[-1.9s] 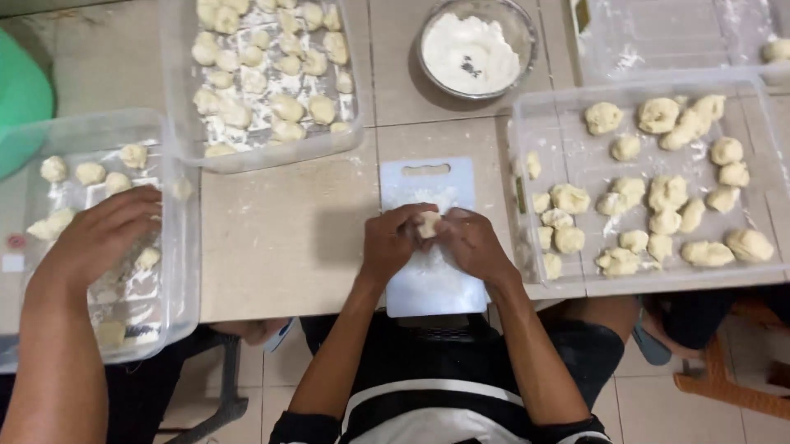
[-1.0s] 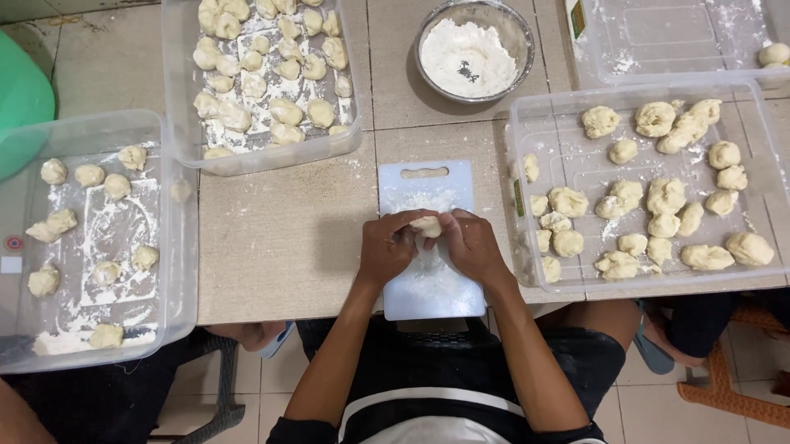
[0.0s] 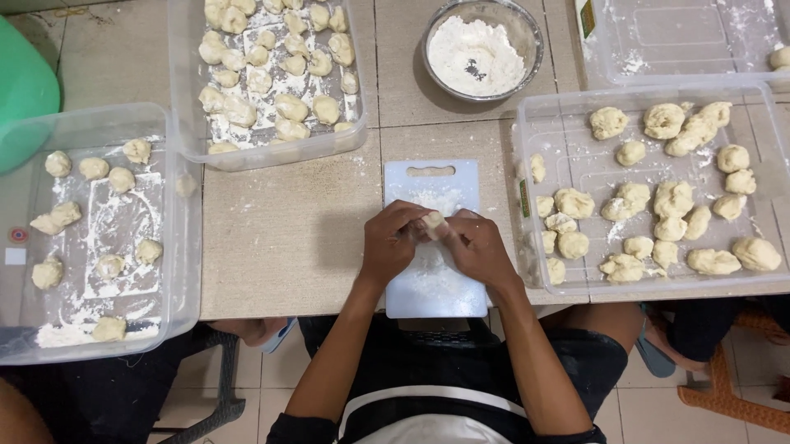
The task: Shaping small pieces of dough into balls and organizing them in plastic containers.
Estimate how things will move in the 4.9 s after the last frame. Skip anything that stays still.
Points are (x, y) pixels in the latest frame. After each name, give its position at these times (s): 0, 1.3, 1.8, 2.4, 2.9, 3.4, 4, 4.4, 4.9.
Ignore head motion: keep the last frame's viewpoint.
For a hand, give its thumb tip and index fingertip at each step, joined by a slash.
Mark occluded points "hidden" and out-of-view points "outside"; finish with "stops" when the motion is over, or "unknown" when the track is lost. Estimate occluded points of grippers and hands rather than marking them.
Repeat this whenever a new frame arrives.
small pale dough piece: (433, 223) (441, 229) (446, 224) (449, 226) (436, 232) (449, 224) (438, 233) (448, 227) (434, 229)
left hand: (420, 218)/(430, 212) (428, 224)/(441, 194) (439, 227)/(440, 209) (457, 250)/(453, 212) (429, 224)/(444, 223) (453, 247)/(434, 187) (431, 224)/(444, 221) (440, 255)/(452, 198) (420, 217)/(439, 215)
right hand: (439, 223)/(447, 248) (425, 229)/(443, 251) (475, 219)/(452, 245) (444, 222)/(450, 259) (433, 227)/(446, 254) (452, 217)/(456, 249) (434, 228)/(444, 247) (443, 220)/(453, 248) (426, 247)/(426, 218)

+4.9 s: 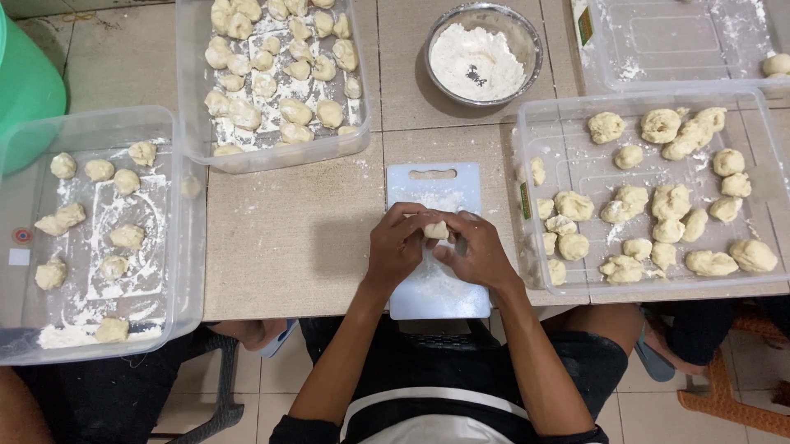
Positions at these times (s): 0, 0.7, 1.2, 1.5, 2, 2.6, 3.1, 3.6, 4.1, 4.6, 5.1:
left hand: (422, 218)/(441, 216) (435, 224)/(437, 211) (427, 227)/(446, 216) (447, 242)/(448, 201) (421, 215)/(431, 215) (442, 246)/(448, 203) (420, 218)/(436, 213) (440, 251)/(448, 207) (427, 223)/(441, 220) (436, 231)/(447, 207) (425, 222)/(437, 215)
right hand: (428, 248)/(428, 220) (463, 210)/(436, 220) (428, 236)/(441, 227) (454, 214)/(448, 229) (436, 225)/(433, 222) (446, 216)/(451, 242) (441, 223)/(431, 234) (448, 213)/(451, 245) (446, 227)/(433, 232) (452, 214)/(456, 245) (438, 229)/(437, 240)

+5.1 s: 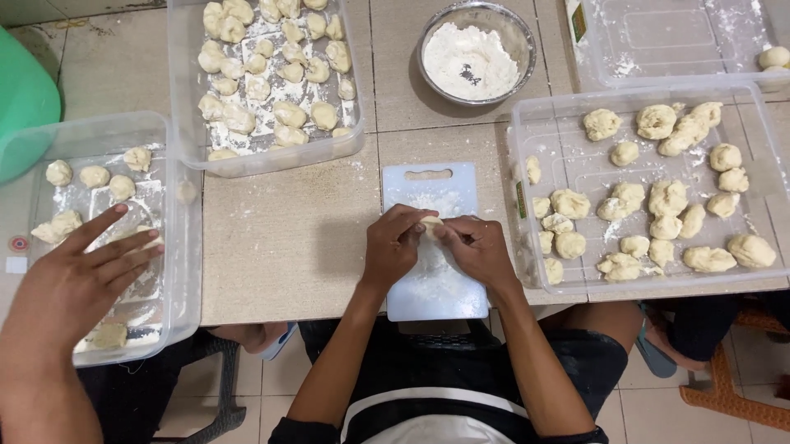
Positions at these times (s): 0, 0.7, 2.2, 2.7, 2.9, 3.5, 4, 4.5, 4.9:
left hand: (422, 221)/(433, 214) (448, 240)/(445, 211) (421, 225)/(440, 224) (431, 233)/(450, 216) (441, 236)/(454, 204) (428, 227)/(443, 225) (439, 231)/(451, 217) (432, 225)/(436, 216) (430, 230)/(447, 226)
right hand: (436, 228)/(434, 239) (453, 213)/(451, 243) (437, 225)/(447, 254) (441, 221)/(454, 252) (457, 217)/(455, 258) (432, 240)/(443, 260) (448, 214)/(452, 255) (467, 215)/(448, 255) (428, 241)/(452, 261)

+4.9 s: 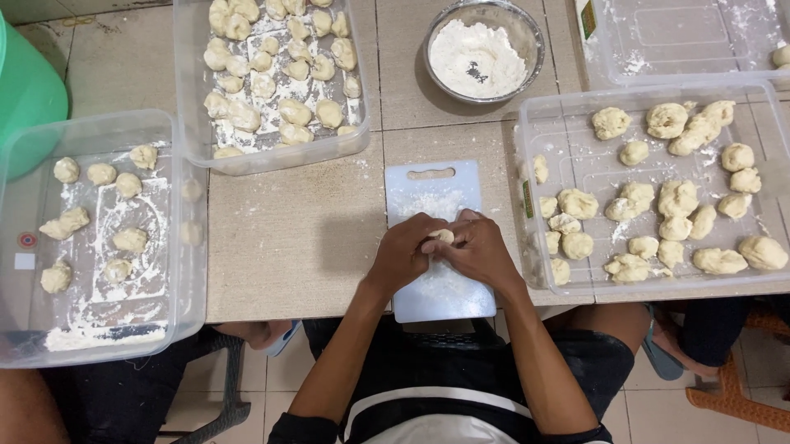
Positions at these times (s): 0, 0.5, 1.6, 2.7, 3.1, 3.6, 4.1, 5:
small pale dough piece: (442, 237) (448, 230) (425, 235) (469, 56) (478, 41) (501, 56) (428, 210) (429, 219)
left hand: (433, 230)/(450, 227) (462, 256)/(455, 213) (414, 224)/(407, 178) (407, 220)/(419, 190) (409, 218)/(419, 191) (415, 219)/(427, 197) (407, 219)/(417, 195) (437, 228)/(422, 212)
right hand: (431, 241)/(455, 261) (459, 210)/(454, 259) (428, 246)/(420, 228) (466, 45)/(480, 54) (482, 37)/(498, 17) (521, 3)/(501, 40) (430, 163)/(445, 203) (427, 221)/(421, 203)

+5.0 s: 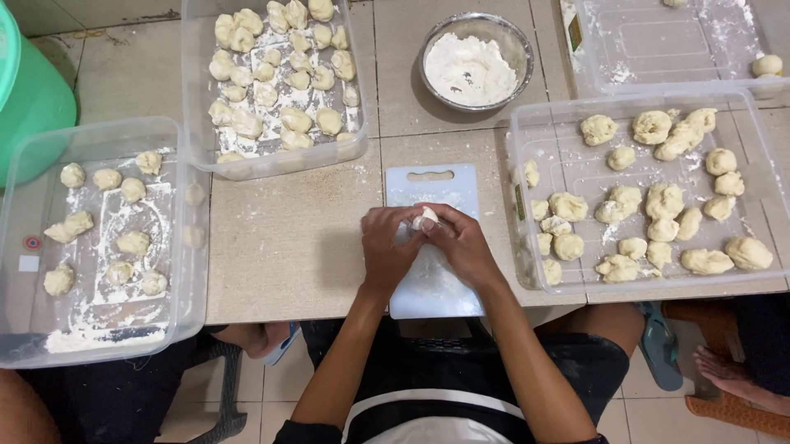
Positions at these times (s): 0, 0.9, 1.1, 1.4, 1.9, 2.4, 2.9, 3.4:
small pale dough piece: (425, 220) (424, 224) (430, 227) (441, 217) (432, 220) (440, 221) (423, 227) (437, 224)
left hand: (433, 229)/(418, 213) (426, 222)/(427, 217) (441, 236)/(431, 214) (441, 232)/(442, 203) (426, 223)/(439, 210) (446, 241)/(440, 202) (427, 227)/(426, 223) (444, 244)/(436, 196)
right hand: (423, 220)/(417, 204) (429, 224)/(424, 242) (438, 214)/(437, 246) (453, 210)/(436, 230) (430, 228)/(430, 229) (440, 219)/(441, 247) (439, 216)/(423, 245) (437, 218)/(434, 238)

